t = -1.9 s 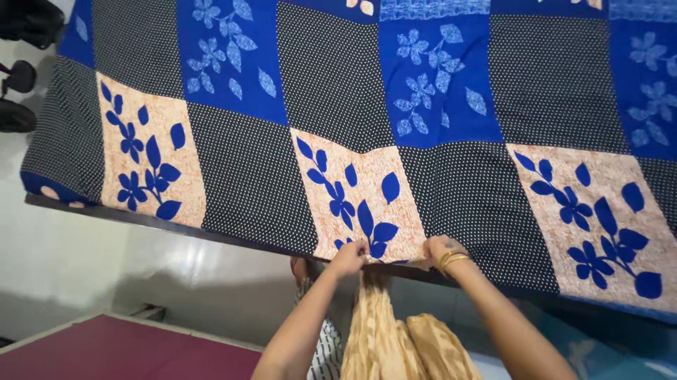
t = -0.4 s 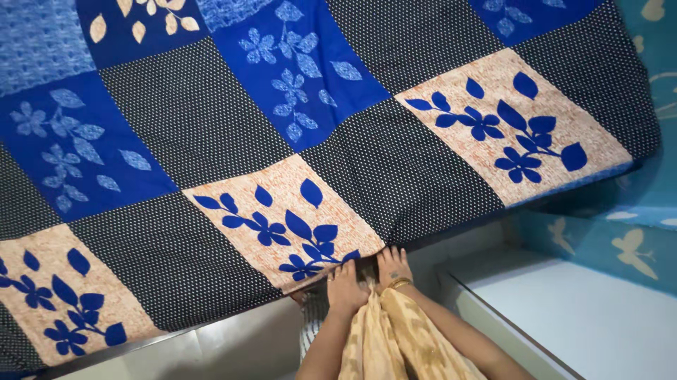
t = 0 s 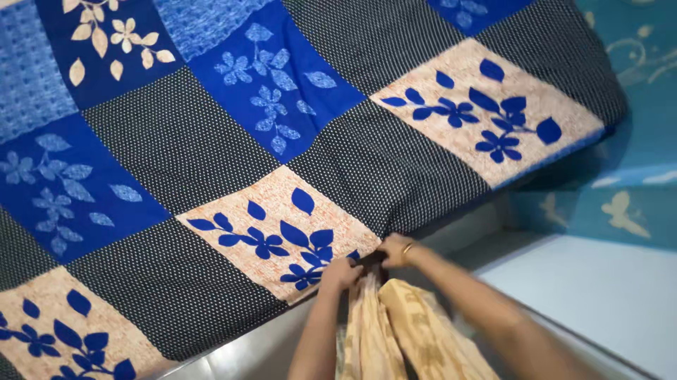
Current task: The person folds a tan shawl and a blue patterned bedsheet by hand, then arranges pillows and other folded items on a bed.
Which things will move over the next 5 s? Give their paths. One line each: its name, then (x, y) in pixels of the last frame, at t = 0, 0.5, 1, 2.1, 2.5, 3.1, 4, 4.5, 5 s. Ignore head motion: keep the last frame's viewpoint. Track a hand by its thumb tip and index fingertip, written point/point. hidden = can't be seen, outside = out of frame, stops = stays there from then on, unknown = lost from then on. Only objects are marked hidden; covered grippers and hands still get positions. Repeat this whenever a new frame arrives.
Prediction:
blue patchwork floral bedsheet: (275, 158) (261, 128) (261, 128) (298, 131) (309, 133) (296, 123) (278, 56) (278, 56) (309, 83)
left hand: (361, 267)/(353, 266) (347, 229)/(346, 221) (383, 177)/(375, 166) (441, 162)/(443, 161) (448, 169)/(447, 164) (424, 224)/(422, 221) (360, 138)/(359, 142) (485, 0)/(469, 10) (471, 19)/(466, 21)
right hand: (381, 265)/(379, 255) (417, 191)/(423, 170) (449, 154)/(447, 138) (496, 142)/(492, 146) (499, 161)/(495, 152) (465, 231)/(455, 209) (498, 73)/(494, 73) outside outside

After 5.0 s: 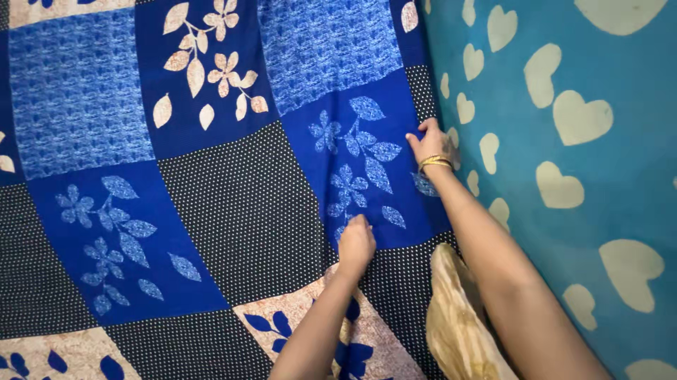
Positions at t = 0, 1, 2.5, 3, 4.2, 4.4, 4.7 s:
blue patchwork floral bedsheet: (222, 190) (242, 195) (250, 153) (220, 164) (176, 197) (176, 197) (193, 180)
left hand: (370, 225)/(364, 225) (401, 218)/(399, 218) (346, 221)/(326, 170) (344, 344)/(366, 318) (130, 373)/(144, 353) (157, 354)/(168, 337) (229, 344)/(235, 323)
right hand: (409, 135)/(424, 128) (431, 125)/(434, 128) (411, 207)/(429, 200) (427, 300)/(449, 302) outside (384, 375)/(395, 374) (410, 353)/(425, 358)

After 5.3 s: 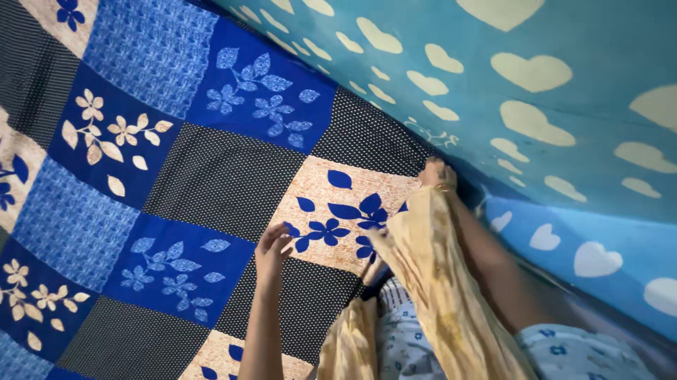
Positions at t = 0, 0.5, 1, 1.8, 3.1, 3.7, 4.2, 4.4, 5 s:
blue patchwork floral bedsheet: (175, 201) (159, 221) (165, 230) (156, 221) (335, 158) stops
left hand: (284, 238)/(284, 224) (296, 254)/(297, 246) (296, 249)/(296, 242) (289, 253)/(289, 246) (318, 311)/(325, 317) outside outside outside outside
right hand: (428, 168)/(431, 164) (427, 164)/(435, 157) (433, 153)/(436, 154) (433, 181)/(448, 151) outside outside outside outside outside

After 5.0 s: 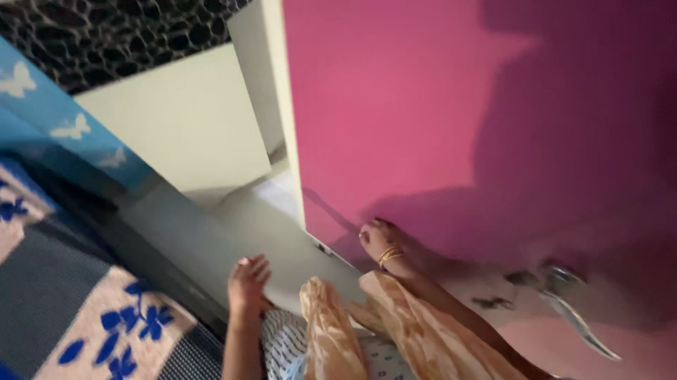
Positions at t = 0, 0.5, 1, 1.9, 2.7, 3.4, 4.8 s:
left hand: (245, 262)/(249, 261) (288, 341)/(302, 333) (435, 321)/(431, 306) outside outside outside outside
right hand: (362, 235)/(365, 234) (411, 325)/(416, 323) (448, 365)/(457, 363) outside outside outside outside

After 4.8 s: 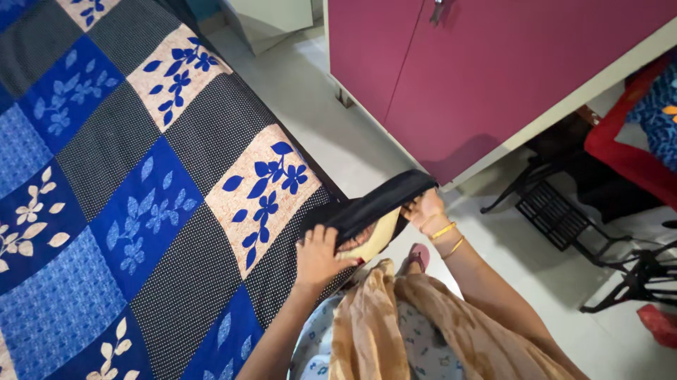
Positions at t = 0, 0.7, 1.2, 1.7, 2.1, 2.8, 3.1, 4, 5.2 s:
black satin pillow: (368, 216) (380, 214) (384, 214) (386, 226) (378, 237) (273, 260) (224, 264) (231, 280) outside
left hand: (357, 264)/(337, 233) (351, 227)/(334, 217) (339, 212)/(336, 202) (341, 218)/(335, 204) (326, 249)/(325, 229) (180, 282)/(183, 265) (145, 314)/(151, 301) (181, 338)/(174, 328) outside
right hand: (427, 179)/(405, 184) (431, 194)/(421, 181) (436, 209)/(437, 197) (441, 230)/(441, 214) (432, 225)/(443, 214) (357, 231)/(362, 219) (273, 259)/(280, 241) (217, 283)/(212, 273) outside

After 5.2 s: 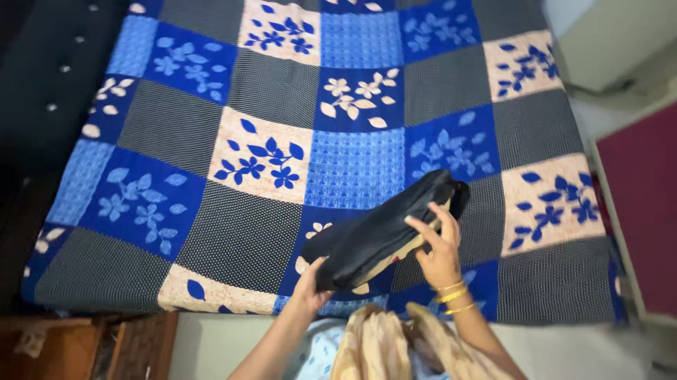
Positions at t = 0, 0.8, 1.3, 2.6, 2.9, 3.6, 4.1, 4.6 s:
black satin pillow: (383, 234) (254, 214) (161, 65) (175, 65) (175, 65) hidden hidden hidden
left hand: (326, 257)/(334, 256) (213, 241)/(180, 232) (52, 201)/(46, 191) (286, 225)/(288, 219) (384, 248)/(385, 248) (572, 220)/(569, 224) outside outside
right hand: (415, 245)/(416, 219) (270, 227)/(266, 226) (153, 68)/(155, 66) (296, 271)/(299, 271) (415, 309)/(417, 310) (597, 304)/(589, 305) outside outside

